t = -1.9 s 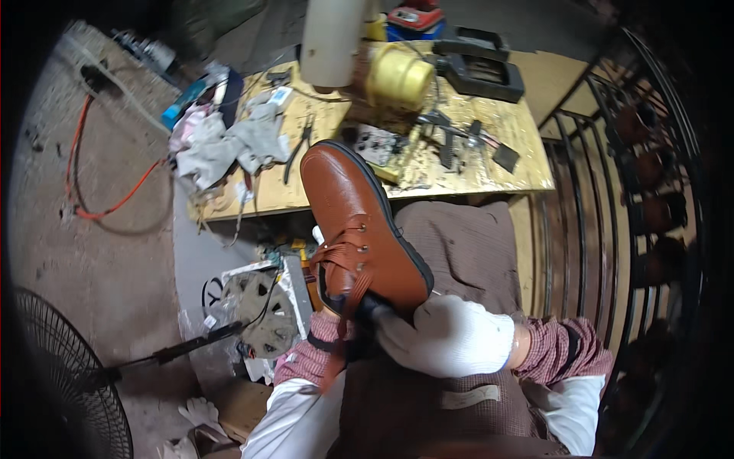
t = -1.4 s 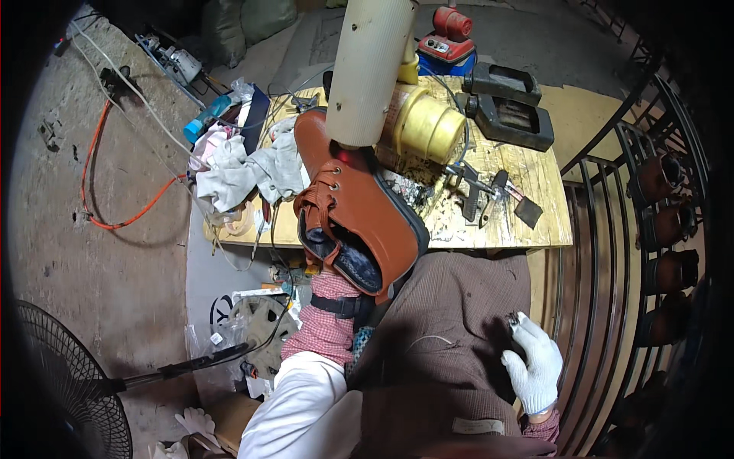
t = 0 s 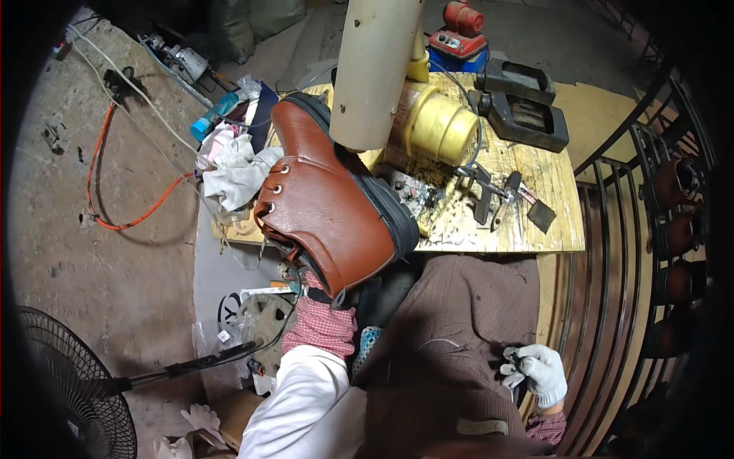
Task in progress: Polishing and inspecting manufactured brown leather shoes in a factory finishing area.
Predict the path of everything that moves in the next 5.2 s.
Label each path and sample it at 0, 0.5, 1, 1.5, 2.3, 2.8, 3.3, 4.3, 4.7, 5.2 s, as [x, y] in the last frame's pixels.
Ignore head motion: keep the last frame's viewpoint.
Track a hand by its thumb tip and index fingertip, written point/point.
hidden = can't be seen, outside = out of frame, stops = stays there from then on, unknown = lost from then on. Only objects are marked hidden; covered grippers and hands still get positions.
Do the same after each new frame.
brown leather shoe: hidden hidden [354, 244] [359, 198] [330, 180] [362, 267] [386, 275] [418, 312] [417, 325] [430, 313]
small dark tool: [513, 359] [523, 320] [499, 329] [503, 337] hidden hidden hidden hidden hidden hidden
right hand: [525, 359]/[514, 355] [539, 326]/[529, 319] [509, 342]/[502, 330] [512, 346]/[505, 335] [474, 311]/[469, 287] [471, 362]/[464, 346] [506, 367]/[503, 329] [522, 326]/[528, 301] [557, 215]/[567, 196] [510, 205]/[523, 180]

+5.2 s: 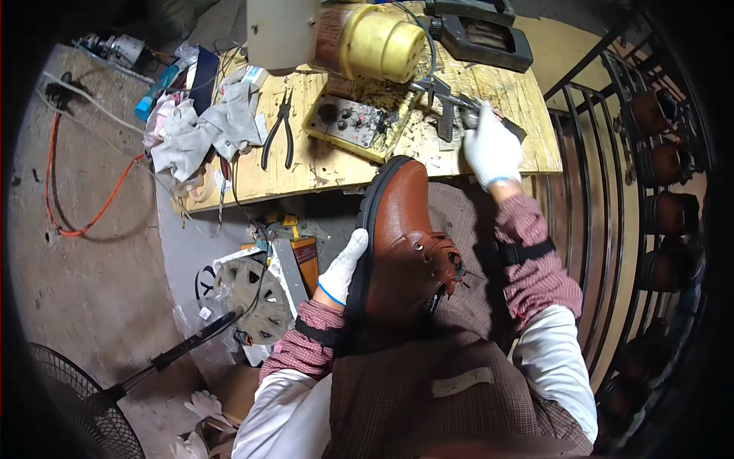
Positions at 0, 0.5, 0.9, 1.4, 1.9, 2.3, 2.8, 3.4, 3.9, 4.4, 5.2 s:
brown leather shoe: [401, 250] [414, 252] [414, 253] [412, 253] [413, 251] [415, 249] [335, 186] [464, 254] [647, 346] [654, 340] [654, 340]
brown leather shoe: [667, 264] [667, 264] [667, 264] [667, 264] [667, 264] [667, 264] [667, 264] [667, 264] [667, 264] [669, 277] [308, 184]
small wooden-handled brush: [470, 117] [427, 193] [431, 190] [426, 205] [426, 240] [505, 113] [494, 121] [483, 127] stops
left hand: [358, 231]/[389, 230] [375, 237]/[387, 226] [380, 236]/[394, 226] [385, 240]/[395, 227] [386, 242]/[393, 224] [370, 230]/[395, 227] [290, 204]/[335, 171] [378, 238]/[421, 222] [432, 225]/[447, 216] [396, 218]/[417, 210] [281, 171]/[306, 151]
right hand: [475, 129]/[488, 102] [450, 207]/[448, 199] [444, 210]/[467, 210] [444, 228]/[470, 228] [443, 256]/[465, 254] [511, 140]/[520, 135] [397, 221]/[382, 159] [471, 373]/[499, 346] [642, 335]/[639, 352] [657, 257]/[654, 270] [452, 319]/[459, 275]

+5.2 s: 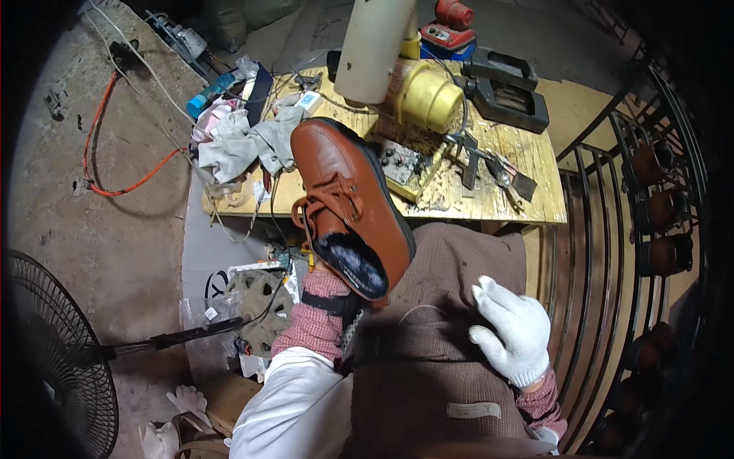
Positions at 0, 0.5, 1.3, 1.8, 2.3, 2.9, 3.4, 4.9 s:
brown leather shoe: [350, 207] [330, 183] [337, 144] [330, 121] [385, 244] [631, 312] [663, 310] [663, 310]
brown leather shoe: [665, 255] [665, 255] [665, 255] [665, 255] [665, 255] [665, 255] [675, 257] [355, 201]
left hand: [329, 189]/[353, 177] [299, 191]/[339, 172] [301, 142]/[302, 136] [289, 114]/[284, 111] [343, 241]/[386, 228] [457, 225]/[466, 216] [427, 233]/[438, 222] [288, 210]/[350, 183]
right hand: [470, 332]/[480, 294] [487, 320]/[496, 292] [491, 320]/[499, 297] [481, 310]/[488, 287] [456, 353]/[440, 332] [623, 339]/[635, 350] [663, 249]/[667, 261] [479, 318]/[486, 286]

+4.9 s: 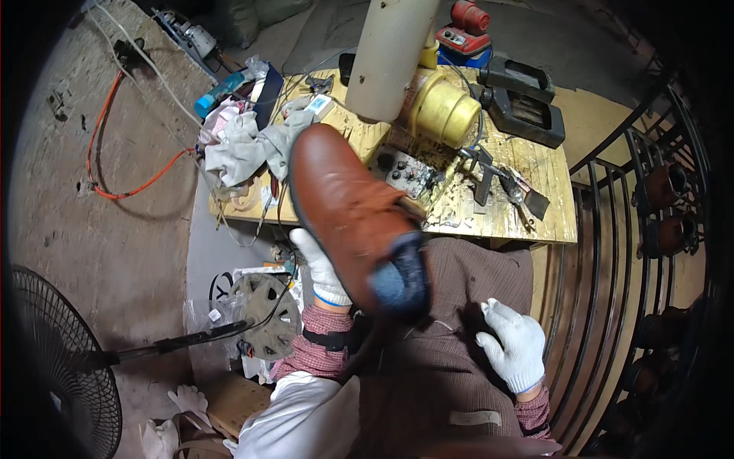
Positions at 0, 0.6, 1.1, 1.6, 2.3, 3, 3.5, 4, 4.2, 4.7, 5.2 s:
brown leather shoe: [358, 220] [356, 172] [343, 130] [354, 203] [649, 330] [663, 329] stops
brown leather shoe: [667, 235] [667, 235] [667, 235] [667, 235] [667, 235] [670, 239] [405, 263] [355, 190] [355, 202] [373, 179] [342, 120]
left hand: [290, 229]/[353, 201] [307, 158]/[319, 148] [300, 106]/[298, 108] [303, 192]/[312, 180] [486, 254]/[493, 246] [449, 259]/[462, 245] [376, 267]/[398, 252] [332, 199]/[357, 187] [314, 220]/[357, 192] [324, 166]/[348, 156] [308, 104]/[285, 106]
right hand: [478, 338]/[487, 308] [486, 341]/[496, 318] [479, 319]/[486, 291] [421, 294]/[415, 277] [610, 368]/[630, 363] [644, 226]/[650, 235] [440, 391]/[431, 361] [483, 345]/[497, 318] [490, 337]/[502, 314] [488, 331]/[497, 309] [491, 300]/[500, 275]

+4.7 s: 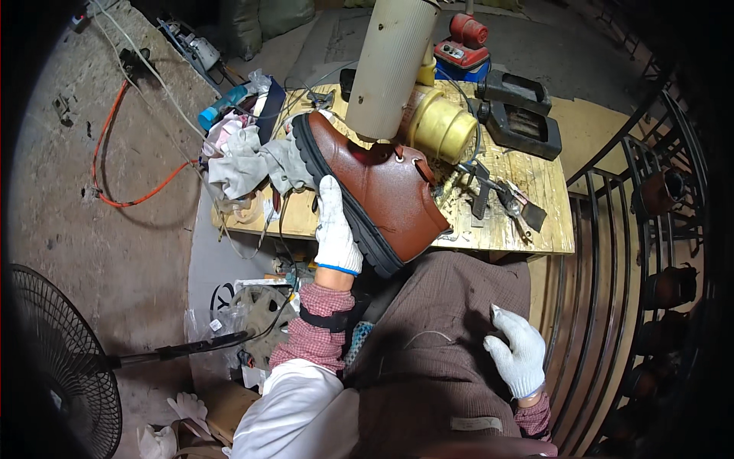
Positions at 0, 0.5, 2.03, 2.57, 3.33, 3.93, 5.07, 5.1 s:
brown leather shoe: [373, 193] [342, 136] [667, 234] [670, 258] [670, 289] stops
brown leather shoe: [658, 193] [658, 193] [658, 193] [668, 177] [469, 276] [361, 199] [330, 150] [332, 146]
left hand: [326, 180]/[348, 170] [310, 119]/[288, 120] [444, 258]/[448, 255] [445, 263]/[450, 261] [397, 280]/[441, 285] [321, 213]/[348, 192] [299, 142]/[278, 140] [299, 133]/[276, 134]
right hand: [486, 341]/[495, 319] [489, 310]/[497, 286] [663, 237]/[667, 250] [666, 197]/[680, 184] [483, 400]/[498, 365] [481, 359]/[493, 334] [487, 340]/[495, 319] [486, 338]/[494, 317]

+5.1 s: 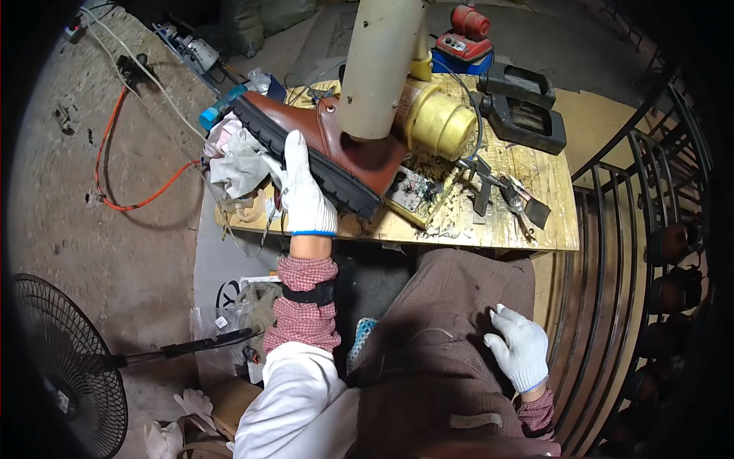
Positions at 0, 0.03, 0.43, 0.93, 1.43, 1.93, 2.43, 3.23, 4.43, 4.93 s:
brown leather shoe: [327, 149] [329, 145] [329, 157] [344, 225] [623, 212] [674, 244] stops
brown leather shoe: hidden hidden hidden hidden hidden [650, 277] [448, 284] [357, 203] [339, 138] [348, 206]
left hand: [294, 143]/[275, 141] [294, 134]/[273, 135] [283, 142]/[280, 134] [286, 221]/[302, 199] [503, 249]/[511, 233] [429, 234]/[446, 227] [378, 258]/[431, 249] [313, 222]/[341, 199] [301, 115]/[286, 121] [306, 199]/[311, 183]
right hand: [487, 340]/[496, 318] [486, 338]/[495, 316] [459, 284]/[459, 250] [472, 360]/[465, 336] [618, 259]/[631, 267] unknown

